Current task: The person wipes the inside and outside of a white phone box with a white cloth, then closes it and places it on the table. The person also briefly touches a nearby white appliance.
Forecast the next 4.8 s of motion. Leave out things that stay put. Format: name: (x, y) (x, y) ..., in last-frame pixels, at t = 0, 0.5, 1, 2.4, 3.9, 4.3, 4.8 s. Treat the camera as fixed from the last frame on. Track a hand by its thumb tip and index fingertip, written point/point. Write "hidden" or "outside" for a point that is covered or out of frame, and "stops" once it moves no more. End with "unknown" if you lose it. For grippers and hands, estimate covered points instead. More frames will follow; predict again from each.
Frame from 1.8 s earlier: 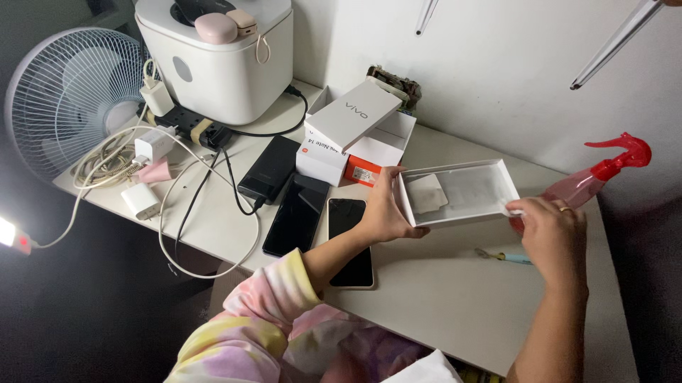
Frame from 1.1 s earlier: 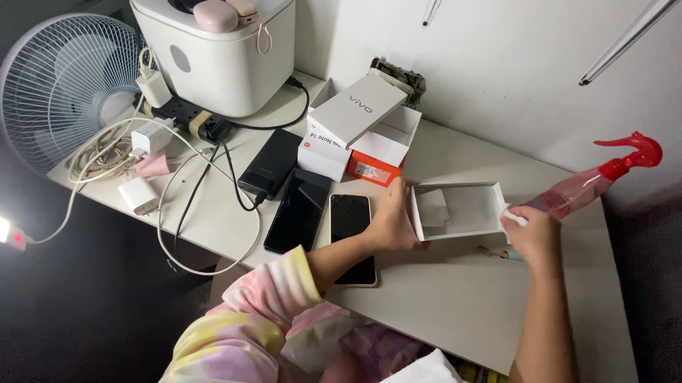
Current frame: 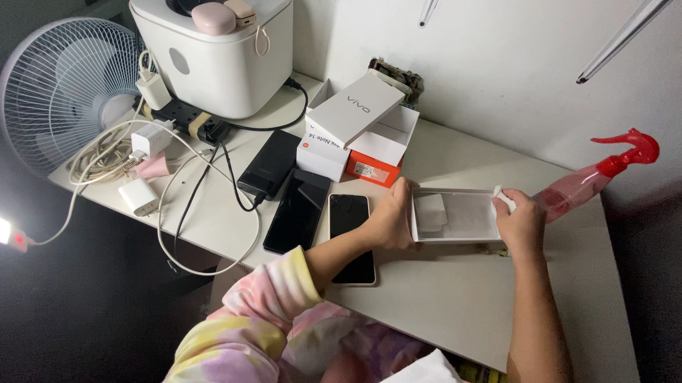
open white phone box: (456, 216) (455, 214) (454, 215) (454, 208) (456, 194) (464, 191) (459, 178)
white cloth: (504, 198) (502, 193) (497, 193) (503, 227) (408, 208) (495, 192) (437, 192)
left hand: (420, 248)/(415, 185) (420, 244)/(412, 185) (418, 245)/(415, 187) (422, 242)/(406, 183) (428, 229)/(420, 200) (422, 238)/(420, 207) (428, 228)/(418, 203)
right hand: (495, 198)/(503, 191) (495, 193)/(504, 186) (496, 195)/(503, 190) (496, 229)/(497, 220) (412, 233)/(408, 210) (493, 199)/(505, 174) (436, 221)/(440, 194)

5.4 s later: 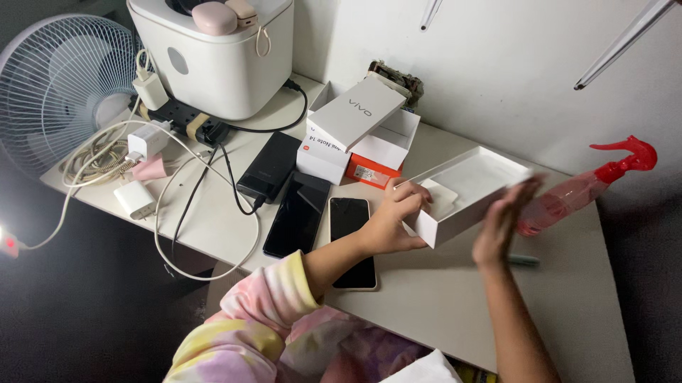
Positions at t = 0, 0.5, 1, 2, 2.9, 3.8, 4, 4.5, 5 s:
white cloth: (515, 182) (454, 196) (461, 198) (499, 186) (498, 233) (496, 226) (497, 227) (434, 253) (443, 246)
left hand: (427, 242)/(424, 212) (434, 233)/(424, 210) (432, 240)/(424, 217) (431, 242)/(415, 213) (429, 239)/(408, 171) (415, 231)/(400, 183) (417, 233)/(401, 185) (426, 244)/(408, 191) (425, 240)/(406, 191)
right hand: (503, 205)/(533, 172) (436, 238)/(456, 197) (454, 235)/(466, 193) (481, 222)/(511, 184) (514, 202)/(499, 193) (495, 226)/(497, 209) (504, 220)/(501, 214) (434, 245)/(428, 237) (443, 235)/(437, 231)

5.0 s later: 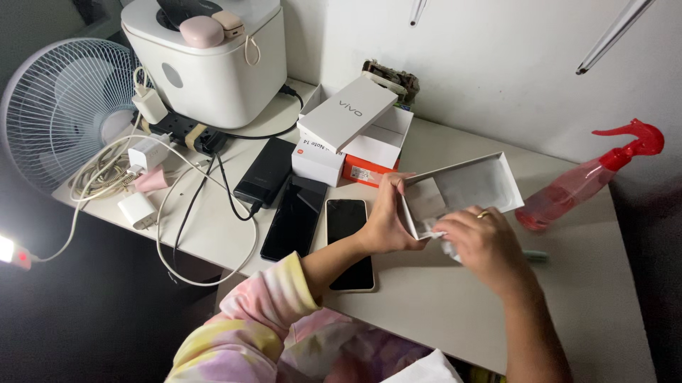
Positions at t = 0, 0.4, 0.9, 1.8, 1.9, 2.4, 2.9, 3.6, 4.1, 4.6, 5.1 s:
open white phone box: (460, 193) (460, 196) (457, 191) (462, 192) (463, 193) (458, 195) (412, 177) (410, 186) (443, 178) (443, 185) (450, 213)
white cloth: (445, 244) (452, 242) (458, 229) (442, 244) (461, 236) (523, 244) (439, 260) (461, 231) (473, 250) (449, 249) (475, 233)
left hand: (427, 238)/(405, 189) (427, 238)/(407, 191) (429, 233)/(403, 191) (431, 238)/(404, 190) (427, 238)/(403, 188) (416, 217)/(390, 151) (406, 210)/(421, 202) (390, 200)/(419, 192) (411, 192)/(428, 192) (401, 205)/(413, 159) (398, 219)/(432, 182)
right hand: (445, 232)/(439, 228) (448, 236)/(443, 229) (461, 229)/(454, 220) (439, 238)/(434, 229) (462, 232)/(456, 222) (514, 221)/(521, 211) (443, 240)/(453, 231) (468, 235)/(464, 231) (468, 242)/(481, 232) (451, 264)/(445, 247) (488, 237)/(476, 232)

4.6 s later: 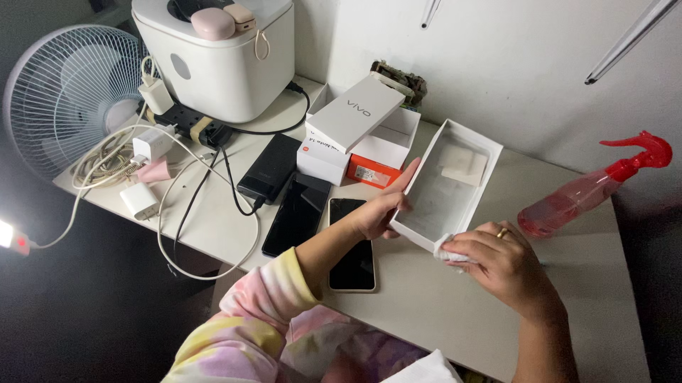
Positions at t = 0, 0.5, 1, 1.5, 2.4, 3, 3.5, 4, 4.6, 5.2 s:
open white phone box: (448, 187) (454, 216) (454, 212) (456, 217) (452, 199) (449, 182) (412, 178) (412, 190) stops
white cloth: (452, 252) (477, 237) (461, 243) (483, 234) (507, 251) (498, 254) (435, 263) (446, 262) (438, 273) (449, 273)
left hand: (405, 206)/(418, 160) (401, 220)/(436, 184) (403, 214)/(432, 177) (400, 217)/(441, 188) (403, 184)/(401, 162) (363, 181)/(406, 172) (385, 189)/(415, 183) (380, 180)/(418, 182) (385, 190)/(421, 189) (382, 169)/(418, 178)
right hand: (452, 267)/(448, 249) (490, 241)/(479, 236) (468, 250)/(459, 244) (496, 239)/(486, 233) (500, 239)/(506, 224) (489, 236)/(503, 226) (430, 260)/(441, 244) (456, 256)/(450, 250) (437, 266)/(433, 262) (445, 276)/(454, 255)

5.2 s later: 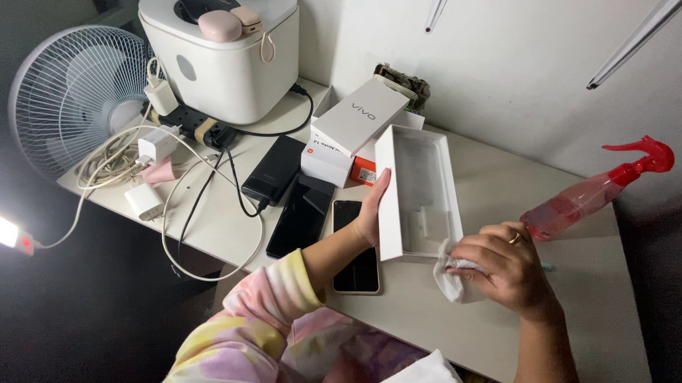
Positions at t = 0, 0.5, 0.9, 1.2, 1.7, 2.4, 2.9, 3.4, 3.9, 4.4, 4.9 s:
open white phone box: (419, 194) (425, 215) (441, 219) (484, 203) (468, 204) (468, 204) (465, 207) (471, 204) (469, 202) (442, 188) (422, 176)
white cloth: (452, 273) (446, 267) (478, 247) (505, 250) (483, 249) (450, 251) (475, 249) (449, 251) (515, 246) (473, 250) (438, 258)
left hand: (384, 170)/(420, 180) (406, 182)/(437, 198) (405, 177)/(445, 204) (418, 217)/(419, 160) (425, 244)/(420, 179) (430, 244)/(419, 179) (427, 245)/(421, 181) (434, 247)/(422, 179) (414, 235)/(419, 169) (423, 218)/(440, 207) (393, 188)/(434, 197)
right hand: (448, 276)/(456, 256) (467, 265)/(454, 261) (485, 240)/(482, 233) (503, 239)/(507, 227) (488, 242)/(483, 229) (453, 243)/(446, 235) (477, 240)/(471, 235) (454, 239)/(442, 237) (514, 235)/(523, 223) (474, 235)/(491, 228) (435, 259)/(448, 236)

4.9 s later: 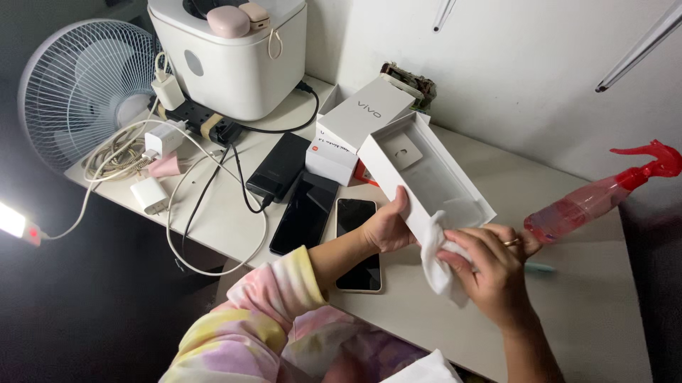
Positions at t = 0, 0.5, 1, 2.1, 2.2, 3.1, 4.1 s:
open white phone box: (426, 178) (430, 186) (446, 191) (469, 223) (466, 220) (472, 235) (471, 237)
white cloth: (441, 260) (474, 252) (461, 272) (556, 217) (547, 225) (519, 232) (539, 221)
left hand: (397, 189)/(437, 198) (392, 175)/(441, 189) (422, 202)/(443, 208) (436, 230)/(447, 203) (435, 238)/(445, 201) (432, 253)/(443, 194) (430, 255)/(457, 199)
right hand: (438, 260)/(451, 238) (479, 249)/(476, 238) (467, 267)/(462, 255) (577, 215)/(576, 206) (571, 221)/(558, 212) (525, 233)/(515, 234) (547, 212)/(551, 203)

